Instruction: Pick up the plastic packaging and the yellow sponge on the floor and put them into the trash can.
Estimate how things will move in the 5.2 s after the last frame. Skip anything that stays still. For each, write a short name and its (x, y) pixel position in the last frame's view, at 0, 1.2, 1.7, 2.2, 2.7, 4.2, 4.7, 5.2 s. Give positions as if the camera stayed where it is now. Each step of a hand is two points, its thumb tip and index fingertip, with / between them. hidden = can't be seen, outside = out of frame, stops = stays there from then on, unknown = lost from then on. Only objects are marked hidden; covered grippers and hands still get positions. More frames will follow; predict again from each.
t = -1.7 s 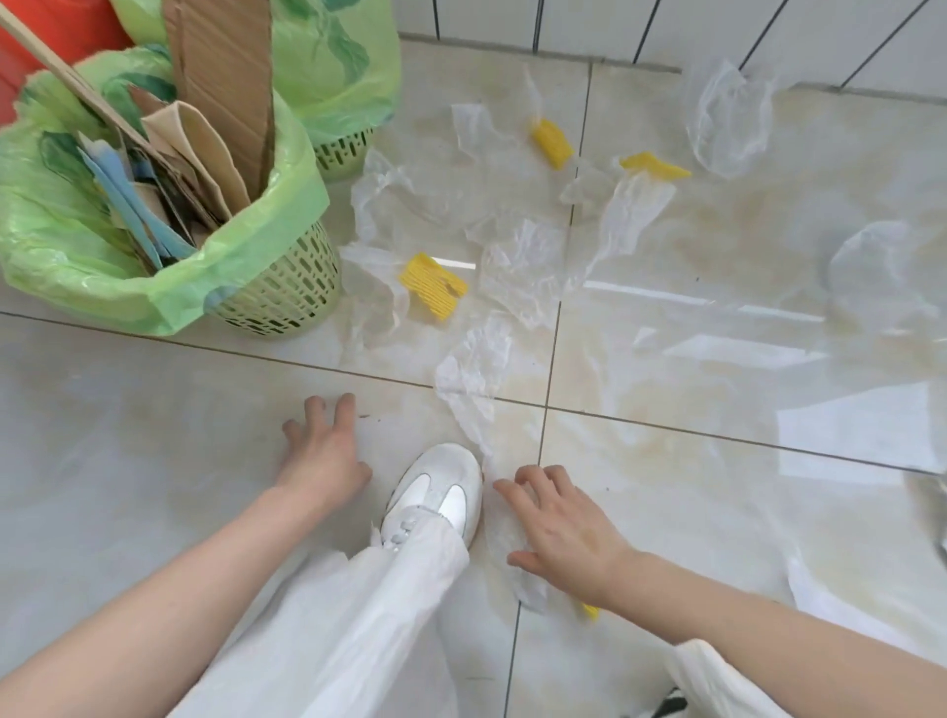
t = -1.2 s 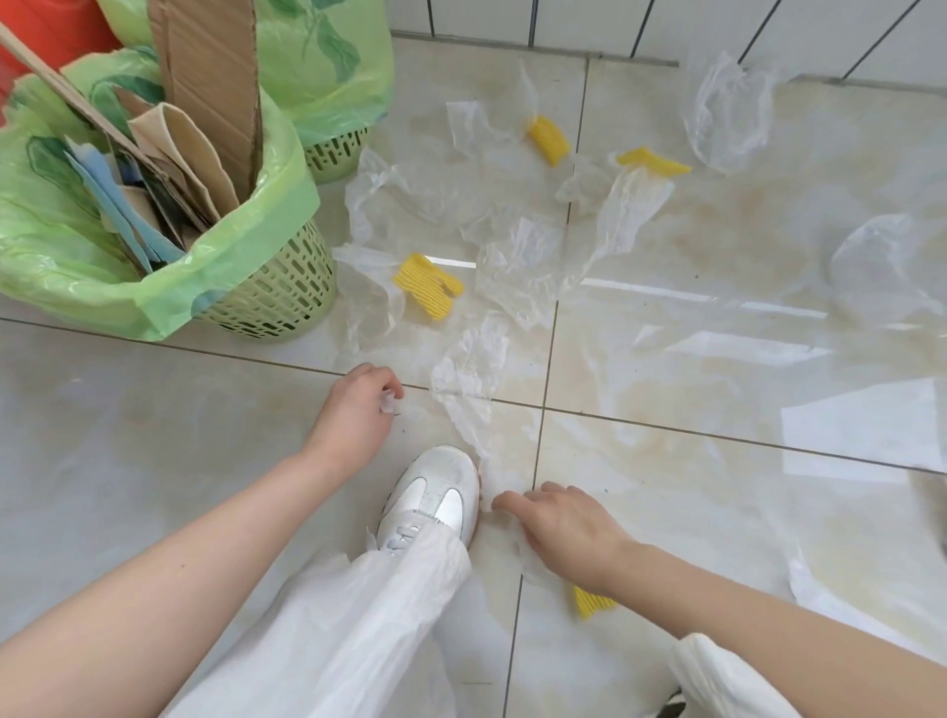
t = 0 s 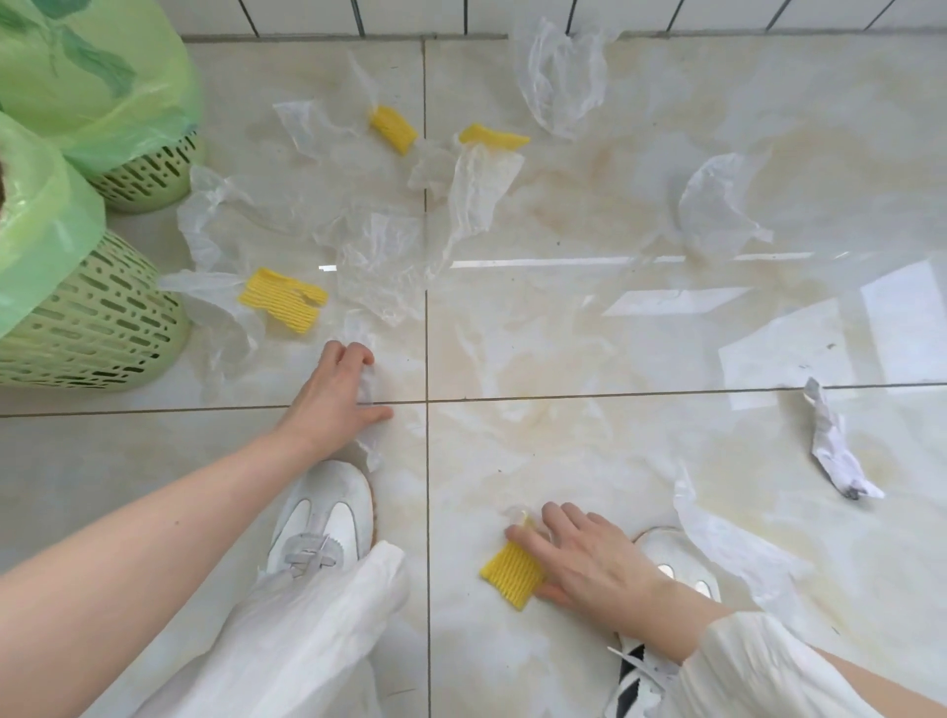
yellow foam net: (513, 571) (714, 454) (707, 499) (699, 463) (719, 442) (795, 231) (833, 99) (721, 195)
yellow foam net: (494, 138) (494, 138) (494, 138) (494, 138) (494, 138) (494, 138) (494, 138) (555, 199)
bunch of clear plastic wrappers: (363, 392) (455, 404) (469, 355) (427, 337) (440, 347) (518, 274) (477, 197) (505, 241)
clear plastic wrapper: (521, 520) (725, 508) (703, 491) (686, 460) (710, 434) hidden hidden hidden
crumpled white printed wrapper: (838, 444) (838, 444) (838, 444) (838, 444) (838, 444) (741, 315) (710, 222) (701, 295)
clear plastic wrapper: (721, 204) (721, 204) (721, 204) (721, 204) (721, 204) (721, 204) (718, 197) (700, 217)
left hand: (391, 411)/(367, 363) (462, 331)/(446, 359) (453, 335)/(454, 334) (420, 333)/(412, 272) (451, 374)/(453, 331) (522, 238)/(507, 249) (487, 149)/(462, 110) (498, 228)/(492, 187)
right hand: (537, 600)/(525, 545) (700, 456)/(695, 448) (697, 513)/(709, 507) (703, 485)/(699, 471) (720, 460)/(725, 459) (760, 232)/(763, 253) (790, 90)/(802, 116) (684, 215)/(738, 202)

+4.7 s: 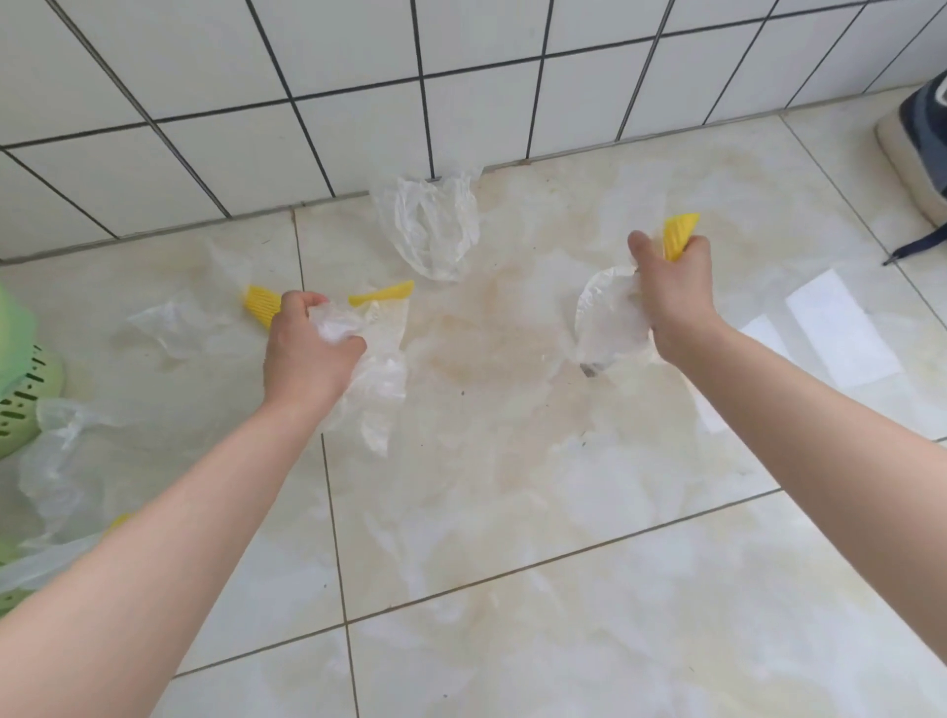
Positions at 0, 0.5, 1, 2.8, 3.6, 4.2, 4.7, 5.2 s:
yellow foam net: (679, 234) (611, 310) (554, 368) outside outside outside outside hidden
yellow foam net: (382, 293) (452, 344) (428, 378) (366, 402) stops
bunch of clear plastic wrappers: (363, 370) (407, 390) (376, 432) outside outside outside outside outside
crumpled white printed wrapper: (604, 352) (622, 409) (586, 453) outside hidden hidden hidden hidden
clear plastic wrapper: (610, 314) (604, 320) (549, 359) outside hidden hidden hidden hidden
left hand: (354, 335)/(321, 299) (394, 391)/(381, 350) (366, 425)/(354, 398) outside outside outside outside outside
right hand: (637, 230)/(658, 244) (582, 336)/(631, 311) (574, 384)/(581, 365) outside outside outside outside outside

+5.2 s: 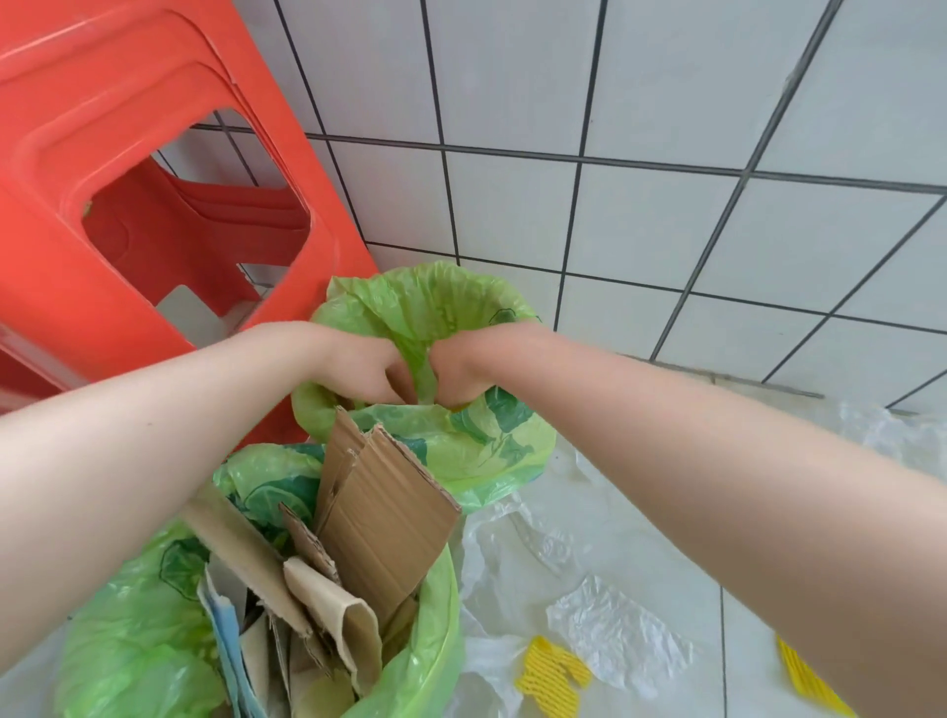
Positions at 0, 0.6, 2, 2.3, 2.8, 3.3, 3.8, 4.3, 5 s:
torn yellow foam net: (553, 675) (553, 675) (553, 675) (553, 675) (575, 681) (584, 696) (540, 558) (506, 527) (556, 561)
yellow foam net: (808, 678) (808, 678) (808, 678) (808, 678) (799, 649) (799, 623) (795, 619) (823, 509) (841, 535)
bunch of white plastic wrappers: (491, 666) (491, 666) outside outside outside outside (570, 636) (535, 577) (555, 566)
crinkled clear plastic sheet: (618, 635) (618, 635) (616, 631) (724, 635) (785, 643) (783, 624) (782, 600) (839, 507) hidden
crumpled clear plastic bag: (885, 432) (885, 432) (885, 432) (885, 432) (885, 432) (885, 432) (885, 432) (885, 432) (853, 500)
long clear plastic wrapper: (503, 536) (503, 536) (503, 536) (503, 536) (503, 536) (503, 536) (503, 536) (505, 504) (541, 513)
left hand: (411, 417)/(416, 419) (467, 327)/(484, 335) outside/(537, 691) outside outside/(571, 681) outside (552, 607)/(544, 547) (506, 551)/(506, 519) (548, 590)/(569, 573)
right hand: (447, 392)/(464, 391) (526, 350)/(507, 346) outside/(650, 651) (759, 653)/(754, 647) (811, 703)/(833, 666) (836, 667)/(822, 624) (822, 621)/(811, 599) (863, 524)/(837, 496) (858, 550)/(866, 542)

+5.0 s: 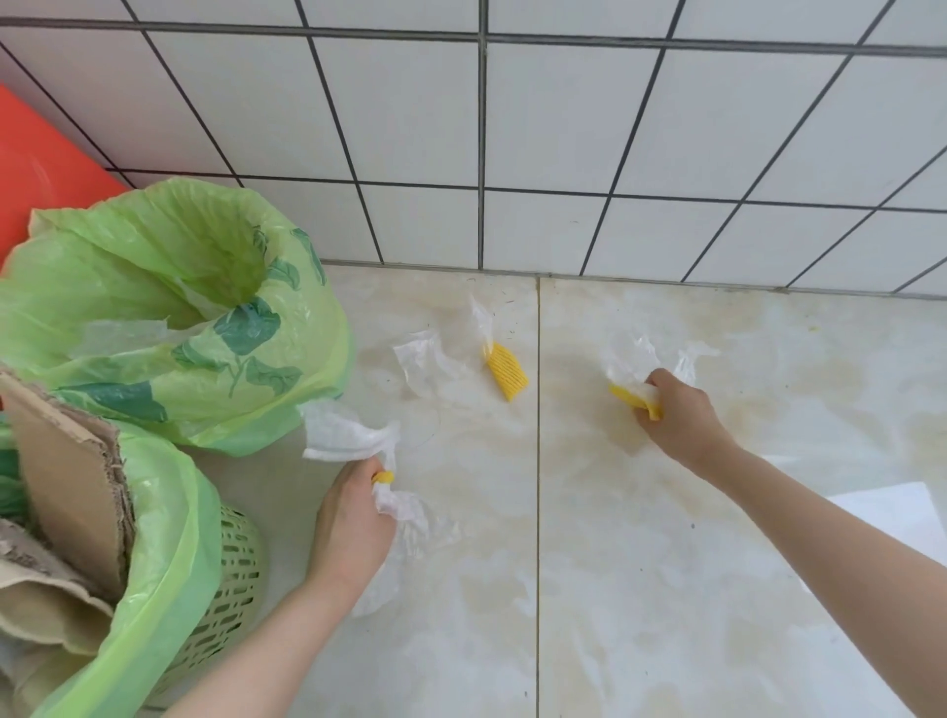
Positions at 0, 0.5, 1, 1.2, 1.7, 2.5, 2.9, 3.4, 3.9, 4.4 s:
torn yellow foam net: (383, 477) (436, 350) (451, 391) (449, 396) (399, 430) (293, 714) (306, 683) (319, 639) (287, 577) outside
yellow foam net: (633, 398) (545, 344) (499, 378) (495, 381) (502, 414) (321, 557) (304, 573) (387, 552) (468, 457) outside
small yellow foam net: (505, 370) (505, 370) (491, 369) (490, 376) (493, 409) (323, 551) (306, 569) (382, 547) (459, 437) outside
bunch of white plastic wrappers: (377, 481) (430, 340) (456, 383) (449, 399) (423, 452) outside (324, 701) (331, 639) (297, 589) outside
crumpled clear plastic bag: (656, 367) (553, 298) (564, 339) (558, 347) (558, 395) (406, 486) (385, 490) (423, 477) (460, 351) (69, 27)
long clear plastic wrapper: (348, 434) (406, 292) hidden hidden hidden hidden hidden hidden hidden hidden
left hand: (371, 504)/(388, 485) (418, 377)/(417, 323) (425, 404)/(456, 367) (418, 401)/(444, 377) (375, 460)/(390, 430) outside/(291, 691) outside/(295, 667) (278, 684)/(308, 638) (267, 640)/(271, 642) outside
right hand: (644, 407)/(649, 399) (557, 346)/(533, 292) (504, 392)/(512, 354) (519, 398)/(514, 366) (504, 435)/(507, 416) (349, 567)/(336, 503) (331, 579)/(314, 516) (405, 551)/(397, 516) (463, 466)/(466, 457) (98, 129)/(86, 134)

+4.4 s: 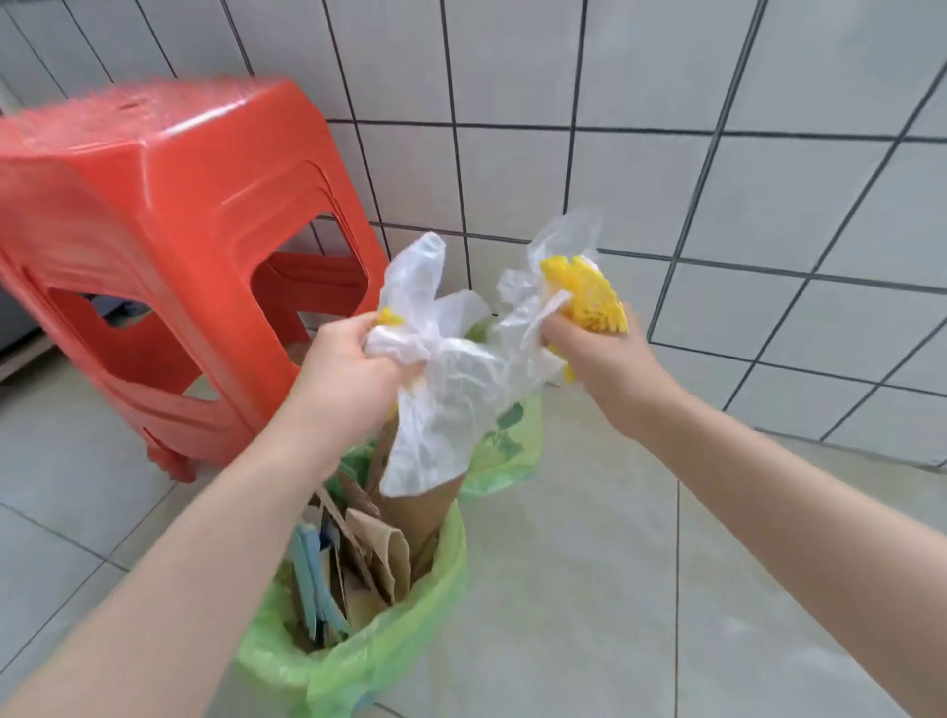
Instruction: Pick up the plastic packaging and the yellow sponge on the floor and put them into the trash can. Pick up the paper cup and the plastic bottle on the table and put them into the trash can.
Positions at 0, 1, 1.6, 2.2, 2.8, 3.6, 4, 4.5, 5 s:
torn yellow foam net: (389, 318) hidden (400, 402) stops
yellow foam net: (583, 292) (449, 401) (458, 380) hidden hidden hidden hidden hidden hidden
small yellow foam net: (574, 281) (449, 402) hidden hidden hidden hidden hidden hidden hidden
bunch of white plastic wrappers: (436, 370) (445, 434) (435, 394) stops
crumpled clear plastic bag: (545, 281) (451, 361) (424, 322) stops
left hand: (428, 353)/(428, 341) (441, 436)/(433, 429) (436, 366)/(415, 338) (378, 56)/(391, 77) unknown
right hand: (544, 319)/(562, 328) (464, 406)/(460, 405) (473, 358)/(448, 343) (399, 38)/(387, 53) unknown

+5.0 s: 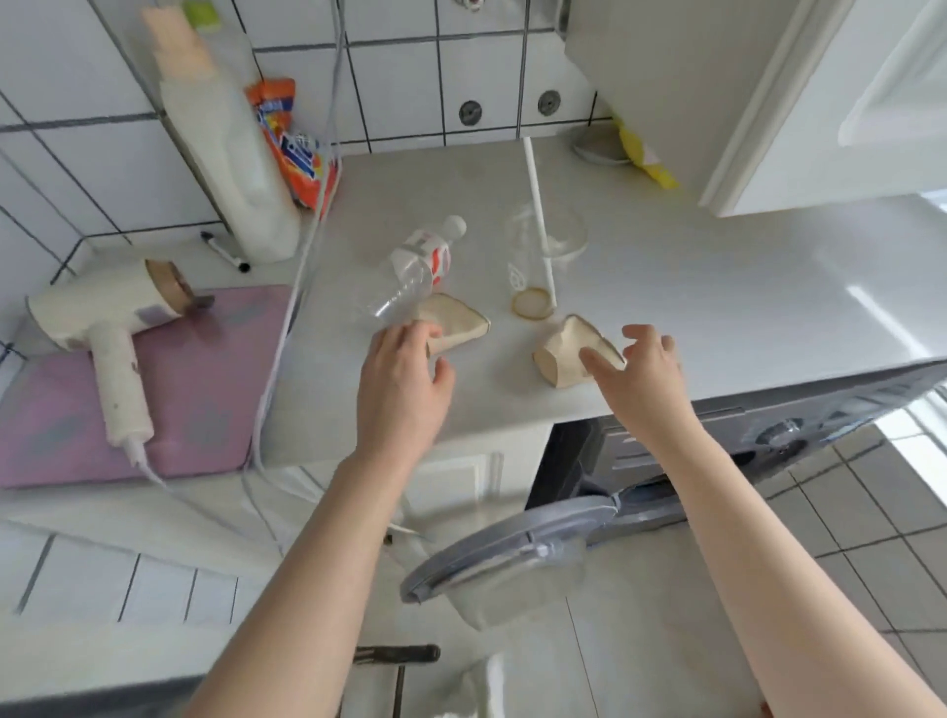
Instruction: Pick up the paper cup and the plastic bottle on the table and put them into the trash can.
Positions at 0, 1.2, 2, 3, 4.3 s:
crushed brown paper cup: (451, 321) (475, 356) outside outside outside
crushed brown paper cup: (576, 352) (615, 402) outside outside outside
left hand: (434, 363)/(432, 335) (471, 381)/(462, 355) outside outside outside
right hand: (583, 349)/(625, 328) (582, 417)/(677, 364) outside outside outside

